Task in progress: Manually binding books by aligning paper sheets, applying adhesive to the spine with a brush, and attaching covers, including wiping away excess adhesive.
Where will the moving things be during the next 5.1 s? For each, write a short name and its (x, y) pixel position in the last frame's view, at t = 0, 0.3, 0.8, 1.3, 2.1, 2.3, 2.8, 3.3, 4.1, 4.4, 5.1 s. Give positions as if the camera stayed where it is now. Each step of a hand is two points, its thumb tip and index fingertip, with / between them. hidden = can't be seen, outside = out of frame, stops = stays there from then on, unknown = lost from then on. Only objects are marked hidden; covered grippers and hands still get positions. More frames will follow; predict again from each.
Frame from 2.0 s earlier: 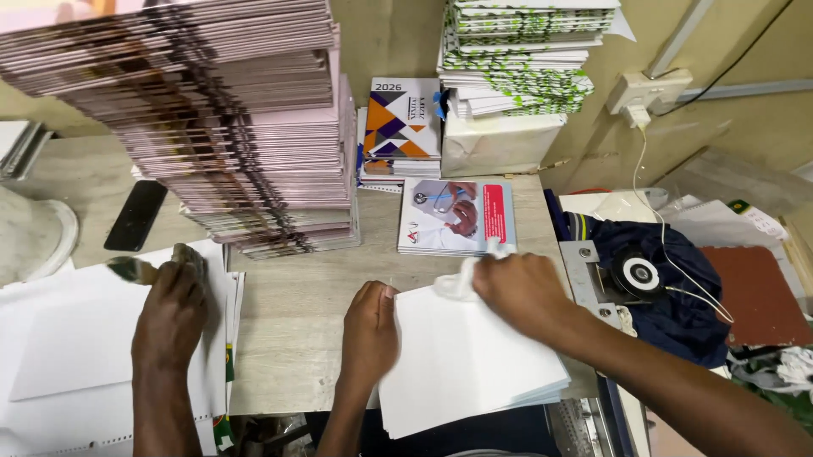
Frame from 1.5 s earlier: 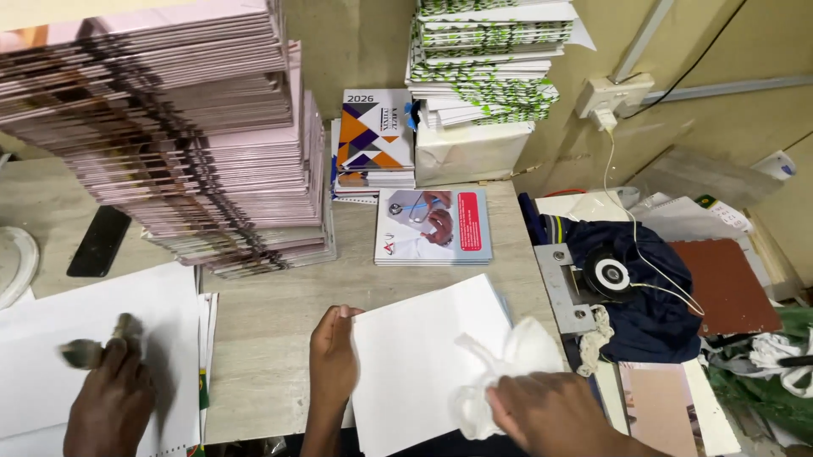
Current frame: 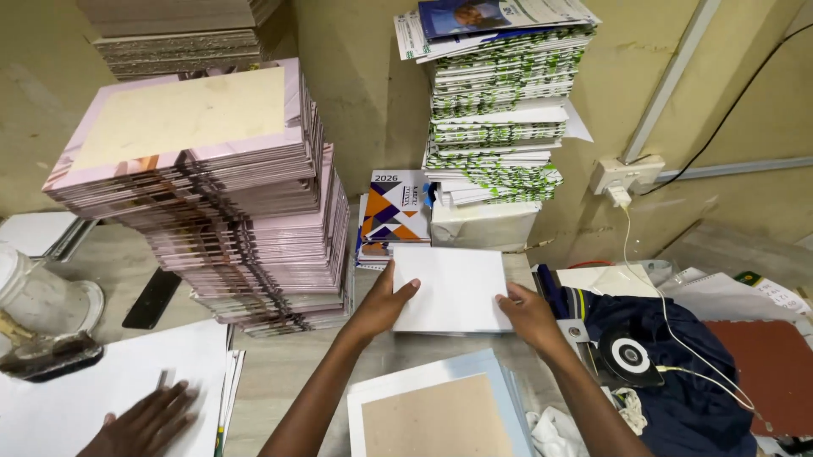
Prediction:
stack of covers printed with a doctor photo: (445, 298) (445, 298) (452, 272) (448, 286) (450, 302) stops
white lining paper sheet: hidden hidden hidden hidden (299, 357) (299, 357) (299, 357) (305, 387) (291, 394) outside (440, 450)
left hand: (419, 278)/(389, 262) (408, 278)/(387, 281) (410, 280)/(408, 259) (410, 299)/(392, 272) (442, 290)/(419, 270) (439, 287)/(418, 268) (437, 292)/(408, 272) (295, 364)/(288, 360) (283, 409)/(286, 406) outside (358, 415)/(350, 427)
right hand: (499, 297)/(507, 286) (489, 304)/(495, 301) (480, 283)/(498, 263) (473, 302)/(502, 277) (469, 301)/(492, 297) (474, 264)/(495, 274) (471, 255)/(479, 273) (542, 416)/(539, 424) (551, 385)/(557, 373) outside (497, 374)/(511, 377)

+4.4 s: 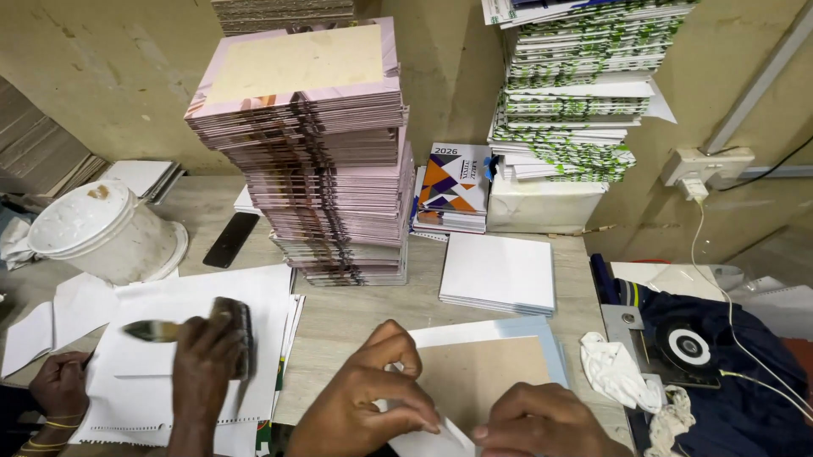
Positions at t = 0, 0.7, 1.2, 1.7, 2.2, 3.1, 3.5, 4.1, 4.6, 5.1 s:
white lining paper sheet: (432, 439) (490, 393) (485, 386) (483, 382) (479, 374) (480, 376) (478, 375) (481, 378) (483, 388) (484, 396)
light blue hardboard book cover: (476, 372) (476, 372) (483, 390) (490, 393) (491, 392) (484, 392) (487, 389) (490, 388) (485, 391) (485, 398)
left hand: (437, 425)/(443, 423) (408, 360)/(401, 369) (414, 354)/(400, 344) (411, 351)/(404, 342) (408, 350)/(404, 344) (405, 357)/(401, 348) (407, 349)/(402, 343) (409, 344)/(403, 342) (521, 413)/(474, 332) outside/(558, 396)
right hand: (483, 447)/(498, 439) (547, 340)/(561, 344) (540, 340)/(548, 335) (537, 338)/(538, 319) (535, 342)/(535, 332) (532, 337)/(532, 329) (540, 333)/(534, 328) (546, 332)/(539, 330) (543, 352)/(544, 330) (573, 406)/(563, 383)

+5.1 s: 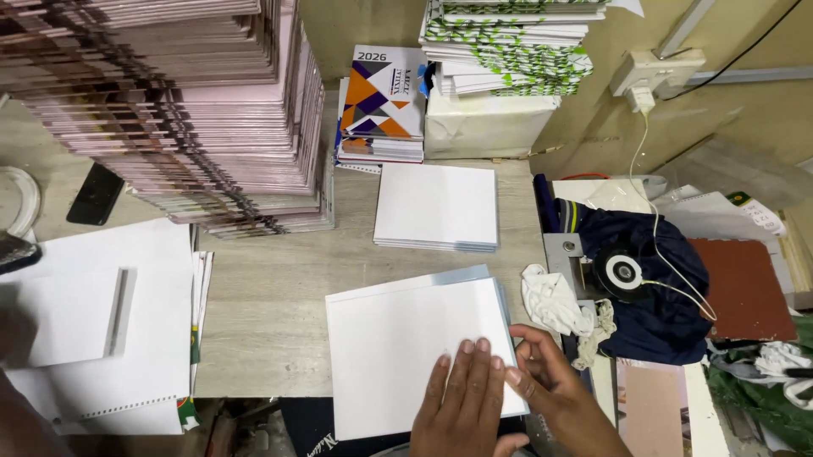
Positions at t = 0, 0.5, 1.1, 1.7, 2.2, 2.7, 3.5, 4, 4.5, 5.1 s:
white wiping cloth: (551, 300) (540, 273) outside (343, 324) (319, 443) (450, 400) (498, 272) (534, 327) stops
white lining paper sheet: (422, 358) (416, 358) (408, 346) (417, 360) (428, 358) (422, 362) (419, 356) (417, 346) (458, 271) hidden
light blue hardboard book cover: (424, 354) (418, 353) (410, 341) (415, 358) (430, 355) (424, 360) (421, 354) (420, 344) (462, 265) (447, 202)
white lining paper sheet: hidden (281, 317) (281, 317) (281, 317) (281, 317) (281, 317) (281, 317) (281, 317) (281, 317) (301, 308)
left hand: (534, 438)/(500, 358) (533, 405)/(525, 379) (534, 400)/(517, 394) (394, 380)/(410, 344) (347, 315)/(343, 279) (347, 316)/(327, 279) (345, 382)/(318, 325) (351, 374)/(325, 331) (363, 322)/(329, 240) (294, 279)/(284, 268)
right hand: (515, 359)/(506, 331) (537, 282)/(554, 257) (331, 437)/(344, 427) (384, 332)/(368, 320) (338, 446)/(341, 448) (469, 423)/(471, 417) (515, 273)/(518, 255) (497, 361)/(502, 314) (558, 290)/(568, 269) (514, 215)/(500, 223)

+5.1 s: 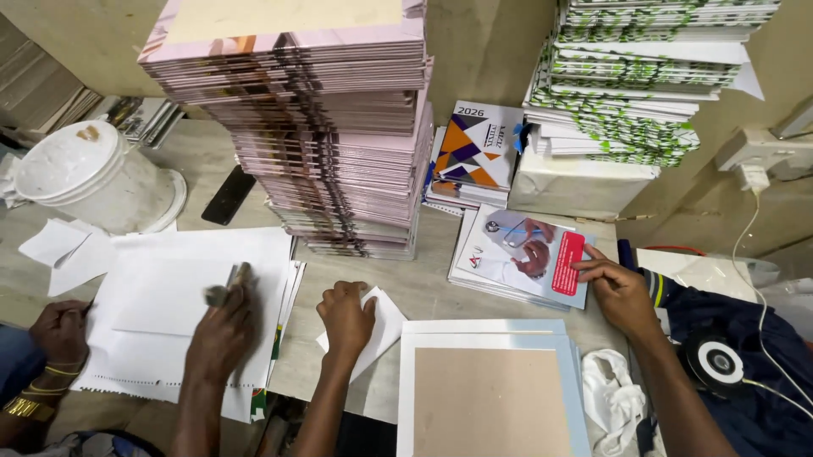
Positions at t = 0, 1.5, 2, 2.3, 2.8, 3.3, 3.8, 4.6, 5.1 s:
white lining paper sheet: (372, 330) (490, 444) (489, 401) (486, 408) (499, 414) (509, 433) (509, 438) (504, 430) (505, 428)
light blue hardboard book cover: (488, 399) (488, 399) (488, 399) (489, 402) (505, 413) (512, 435) (511, 440) (511, 432) (512, 429)
left hand: (370, 301)/(363, 290) (245, 341)/(286, 341) (415, 372)/(398, 344) (416, 372)/(388, 343) (409, 383)/(401, 349) (413, 392)/(420, 371) (413, 392)/(423, 378) (408, 382)/(412, 366) (412, 379)/(416, 365)
right hand: (594, 279)/(578, 284) outside (563, 364)/(567, 358) (574, 374)/(578, 363) (606, 383)/(616, 400) (615, 394)/(627, 410) (615, 393)/(625, 412) (607, 395)/(623, 424) (609, 391)/(622, 420)

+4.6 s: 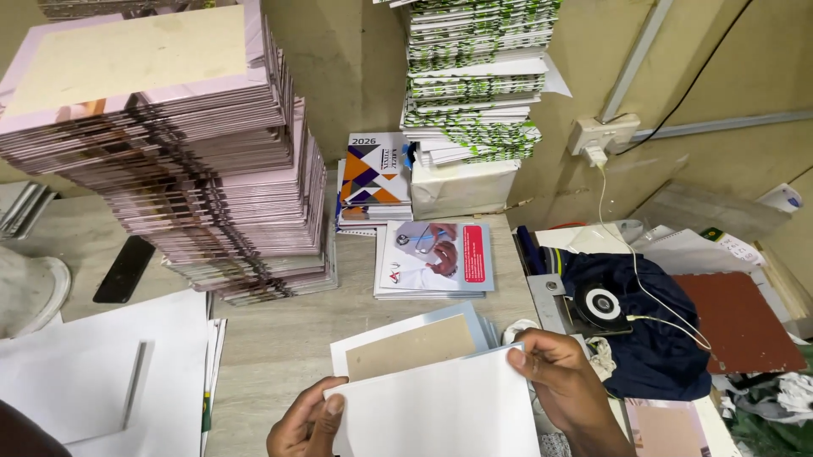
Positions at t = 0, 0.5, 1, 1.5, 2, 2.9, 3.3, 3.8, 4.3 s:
white wiping cloth: (521, 333) (521, 333) (521, 333) (527, 360) (493, 413) (371, 350) (431, 274) (329, 317) (302, 360)
white lining paper sheet: (434, 411) (435, 409) (434, 387) (435, 383) (429, 387) (430, 385) (432, 384) (433, 383) (434, 374)
light blue hardboard book cover: (434, 408) (435, 405) (434, 384) (437, 379) (423, 385) (418, 389) (418, 388) (419, 385) (418, 376)
left hand: (339, 396)/(343, 382) (342, 392)/(347, 379) (503, 396)/(467, 340) (520, 448)/(455, 351) (465, 408)/(451, 352) (514, 454)/(524, 408) outside/(518, 402) (510, 453)/(521, 408) (111, 373)/(131, 361)
right hand: (510, 352)/(528, 372) (512, 349)/(527, 370) (490, 357)/(528, 376) (533, 361)/(529, 347) (482, 422)/(502, 434) (375, 340)/(389, 333) (433, 249)/(446, 244) (332, 343)/(355, 338) (309, 371)/(323, 362)

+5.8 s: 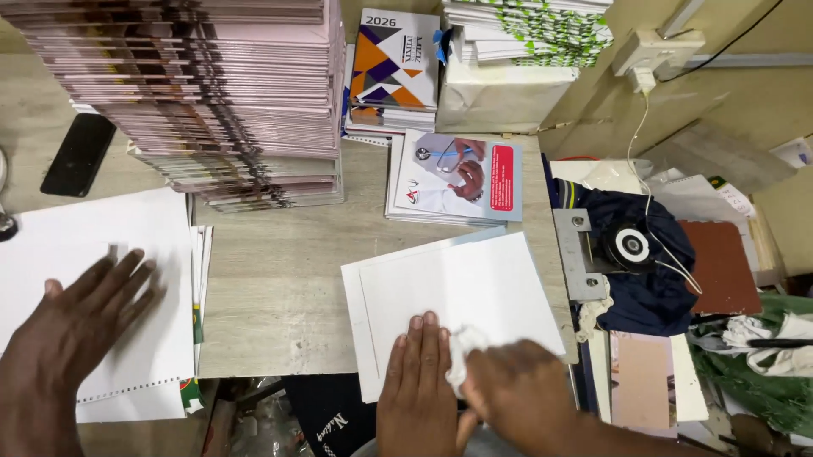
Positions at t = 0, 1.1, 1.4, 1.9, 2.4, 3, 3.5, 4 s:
white wiping cloth: (465, 355) (460, 244) (548, 294) (574, 277) stops
stack of covers printed with a doctor photo: (451, 182) (451, 182) (451, 182) (451, 182) (451, 182) (446, 190) (461, 157) (459, 163)
light blue hardboard book cover: (460, 314) (460, 315) (464, 315) (474, 313) (467, 170) (448, 179) (462, 174) (461, 172)
left hand: (480, 402)/(442, 327) (482, 374)/(417, 302) (430, 325)/(365, 270) (410, 317)/(366, 260) (440, 157)/(394, 144) (426, 154)/(402, 159) (430, 170)/(395, 113) (432, 167)/(403, 143)
right hand: (485, 371)/(483, 382) (471, 218)/(487, 236) (537, 294)/(539, 297) (543, 299)/(554, 308) (516, 177)/(519, 180) (500, 190)/(503, 191) (490, 187)/(519, 133) (483, 173)/(510, 164)

